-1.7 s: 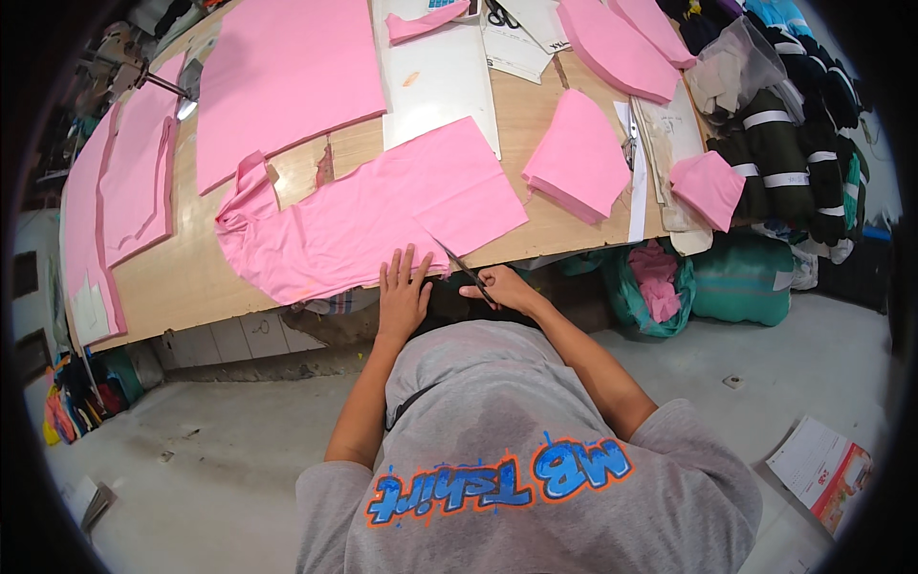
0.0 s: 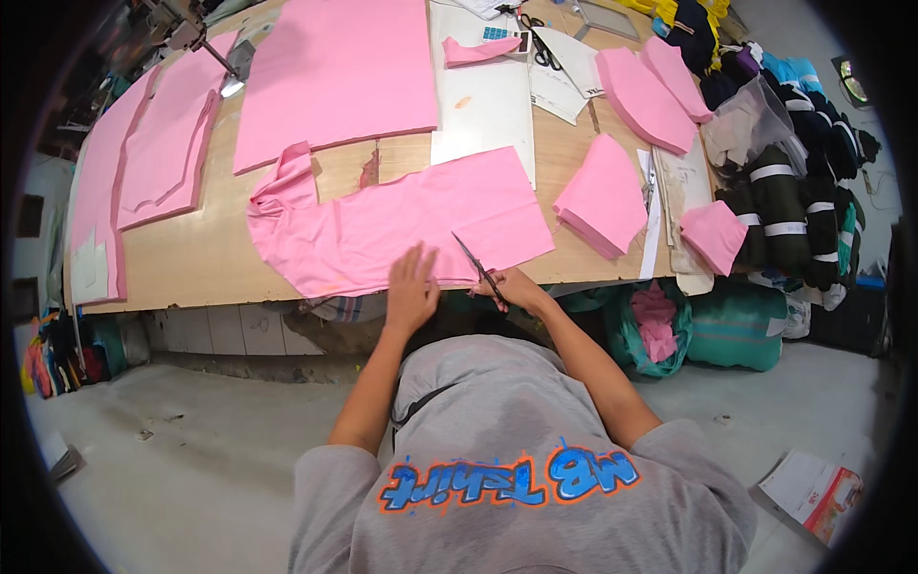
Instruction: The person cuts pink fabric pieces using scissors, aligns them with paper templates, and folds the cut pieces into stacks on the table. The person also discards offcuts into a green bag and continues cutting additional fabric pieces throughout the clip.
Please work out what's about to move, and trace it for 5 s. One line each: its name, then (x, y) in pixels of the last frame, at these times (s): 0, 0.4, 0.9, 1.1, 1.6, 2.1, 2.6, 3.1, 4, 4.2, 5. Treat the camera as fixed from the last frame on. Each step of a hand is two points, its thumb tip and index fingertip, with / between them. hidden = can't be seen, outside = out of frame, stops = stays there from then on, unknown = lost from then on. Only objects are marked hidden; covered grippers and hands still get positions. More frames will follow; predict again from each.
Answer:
black-handled fabric scissors: (479, 268) (511, 300) (468, 297) (459, 305) (457, 297) (442, 310) (442, 306) (420, 310) (424, 298) (426, 303) (423, 287)
long irregular pink fabric piece: (359, 240) (355, 235) (350, 239) (354, 242) (343, 273) (339, 261) (337, 262) (322, 280) stops
pink sleeve-shaped fabric piece: (491, 210) (491, 210) (491, 210) (491, 210) (477, 223) (476, 229) (453, 235) stops
left hand: (437, 282)/(437, 248) (392, 257)/(370, 227) (367, 261)/(357, 232) (351, 245)/(343, 216) (340, 282)/(344, 269) (371, 261)/(371, 235) (397, 262)/(405, 233) (386, 279)/(390, 250) (394, 261)/(400, 231) stops
right hand: (473, 287)/(481, 295) (505, 326)/(529, 330) (461, 325)/(483, 335) (448, 330)/(471, 341) (446, 334)/(474, 340) (425, 327)/(446, 342) (422, 319)/(440, 339) (402, 317)/(418, 339) (406, 312)/(427, 332) (407, 315)/(425, 334) (405, 297)/(422, 317)

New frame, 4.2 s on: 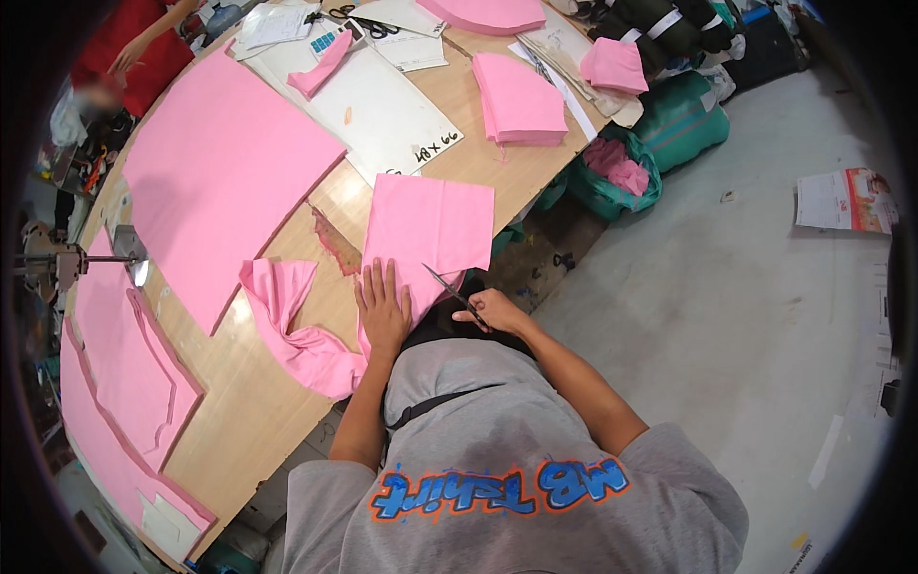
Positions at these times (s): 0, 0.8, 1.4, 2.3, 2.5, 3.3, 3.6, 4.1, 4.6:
black-handled fabric scissors: (458, 296) (446, 285) (439, 283) (428, 274) (432, 271) (424, 274) (418, 272) (409, 271) (401, 265)
long irregular pink fabric piece: (360, 352) (361, 352) (359, 358) (358, 365) (360, 364) (339, 352) (327, 348) stops
left hand: (405, 287)/(390, 260) (407, 287)/(391, 259) (407, 293)/(392, 265) (411, 310)/(394, 282) (411, 311)/(395, 283) (391, 301)/(386, 277) stops
right hand: (453, 318)/(477, 319) (439, 305)/(464, 309) (433, 303)/(455, 309) (420, 293)/(443, 297) (425, 292)/(448, 294) (417, 295)/(441, 299) (408, 290)/(431, 297) (400, 291)/(423, 299) (388, 284)/(408, 293)

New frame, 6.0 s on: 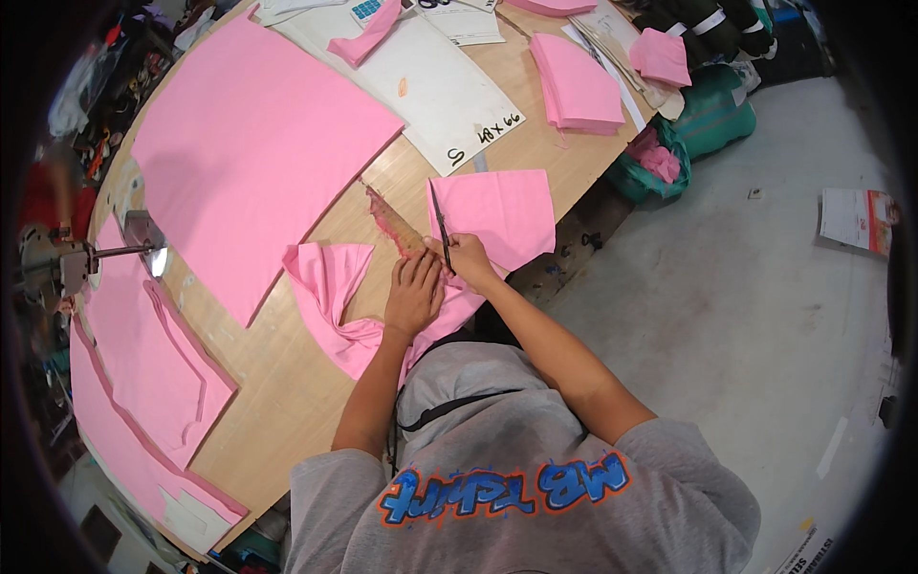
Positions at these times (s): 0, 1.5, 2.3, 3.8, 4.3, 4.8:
black-handled fabric scissors: (442, 227) (593, 309) (651, 274) (652, 161) (663, 219) (657, 237)
long irregular pink fabric piece: (373, 336) (351, 309) (680, 188) (660, 157) stops
left hand: (441, 284)/(436, 260) (334, 322)/(297, 328) (682, 173)/(667, 160) (647, 139)/(639, 140) (641, 195)/(636, 189) (548, 188)/(541, 184)
right hand: (425, 239)/(440, 254) (575, 316)/(590, 315) (645, 267)/(636, 273) (650, 170)/(653, 176) (656, 216)/(657, 225) (645, 249)/(655, 246)

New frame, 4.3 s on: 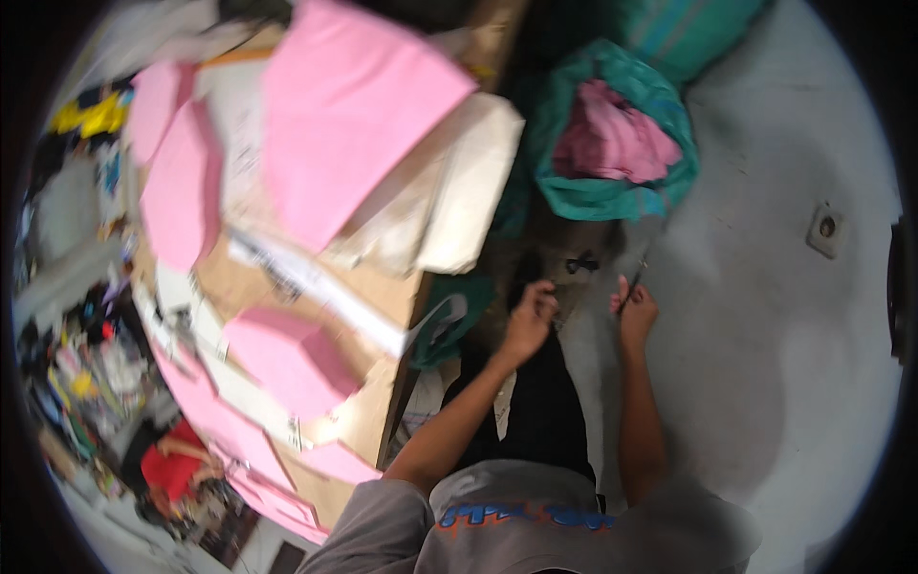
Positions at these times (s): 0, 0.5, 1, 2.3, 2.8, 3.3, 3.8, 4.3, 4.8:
black-handled fabric scissors: (635, 281) (595, 357) (390, 405) (349, 407) (344, 433) stops
pink sleeve-shaped fabric piece: (337, 462) (337, 462) (359, 432) (297, 514) (304, 504) (302, 505) (314, 364) (287, 394) (301, 344)
left hand: (553, 302)/(548, 286) (352, 452)/(349, 444) (347, 442)/(345, 444) (304, 514)/(292, 503) (342, 506)/(317, 498) (315, 497)/(280, 463) (301, 385)/(308, 364) (293, 406)/(301, 382) (308, 365)/(320, 351)
right hand: (621, 281)/(624, 297) (575, 378)/(601, 361) (417, 422)/(418, 402) (369, 412)/(354, 401) (321, 502)/(308, 461) (305, 499)/(300, 465) (297, 307)/(301, 281) (283, 350)/(287, 330) (312, 317)/(323, 287)

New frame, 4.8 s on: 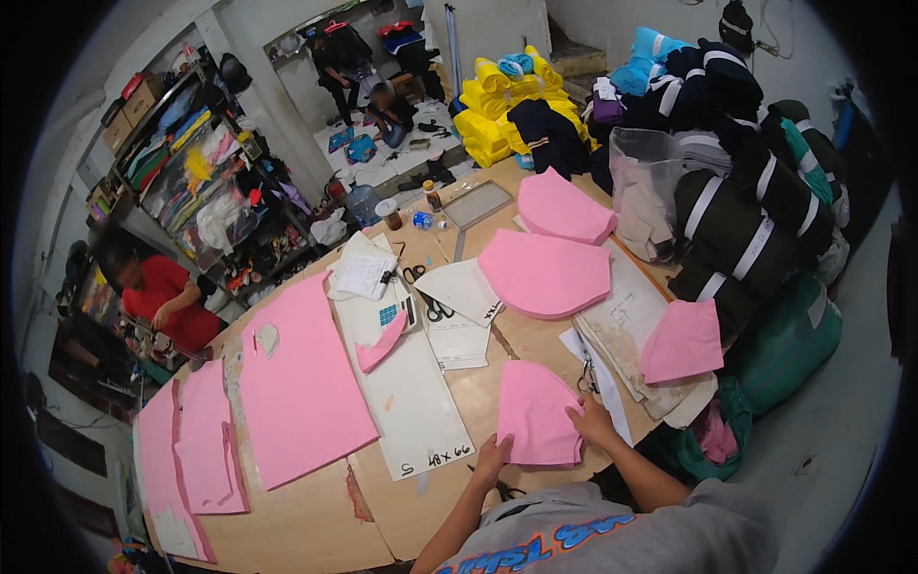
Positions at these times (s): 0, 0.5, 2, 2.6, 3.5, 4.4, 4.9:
curved pink fabric strip: (383, 343) (383, 343) (383, 343) (383, 343) (412, 353) (691, 487) (729, 446)
left hand: (509, 433)/(510, 434) (505, 431)/(503, 431) (475, 450)/(473, 447) (392, 500)/(372, 497) (402, 507)/(384, 501) (369, 493)/(355, 486) (496, 481)/(499, 479)
right hand: (565, 409)/(578, 401) (574, 409)/(584, 408) (544, 419)/(545, 396) (502, 398)/(494, 380) (406, 386)/(409, 356) (664, 490)/(691, 473) (703, 470)/(724, 457)

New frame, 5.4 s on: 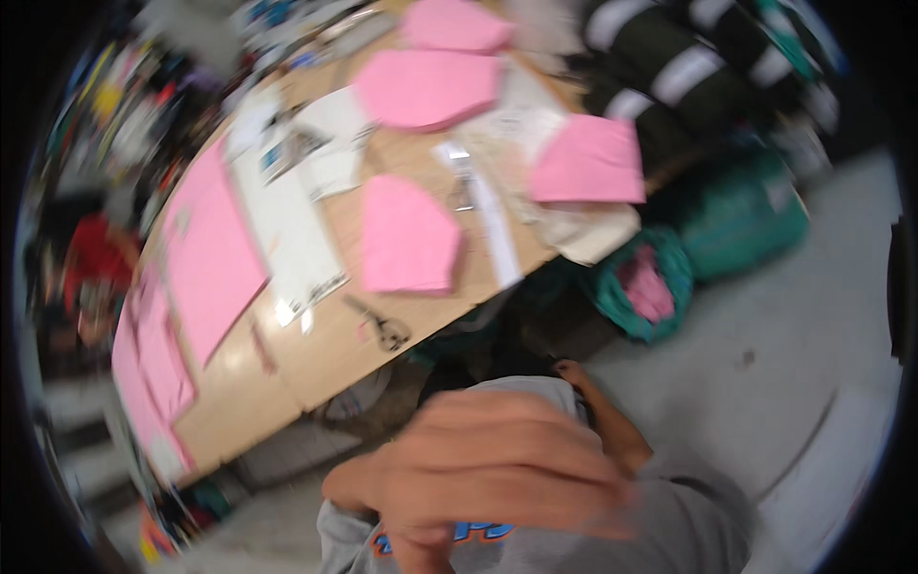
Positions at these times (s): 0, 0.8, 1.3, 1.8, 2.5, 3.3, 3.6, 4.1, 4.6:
small rounded pink fabric offcut: hidden hidden hidden hidden (107, 270) (107, 270) (221, 377) (211, 393) (238, 393)
left hand: outside/(618, 504) (290, 459)/(308, 438) (360, 461)/(375, 468) (368, 453)/(374, 453) (355, 423)/(354, 428) (255, 416)/(246, 405) (267, 408)/(252, 395) (276, 417)/(259, 401) (275, 415)/(255, 398)
right hand: (547, 366)/(545, 365) (427, 367)/(426, 357) (358, 388)/(343, 350) (374, 391)/(345, 350) (378, 393)/(346, 356) (253, 372)/(263, 356) (240, 376)/(229, 348) (255, 394)/(239, 366) (286, 377)/(278, 356)

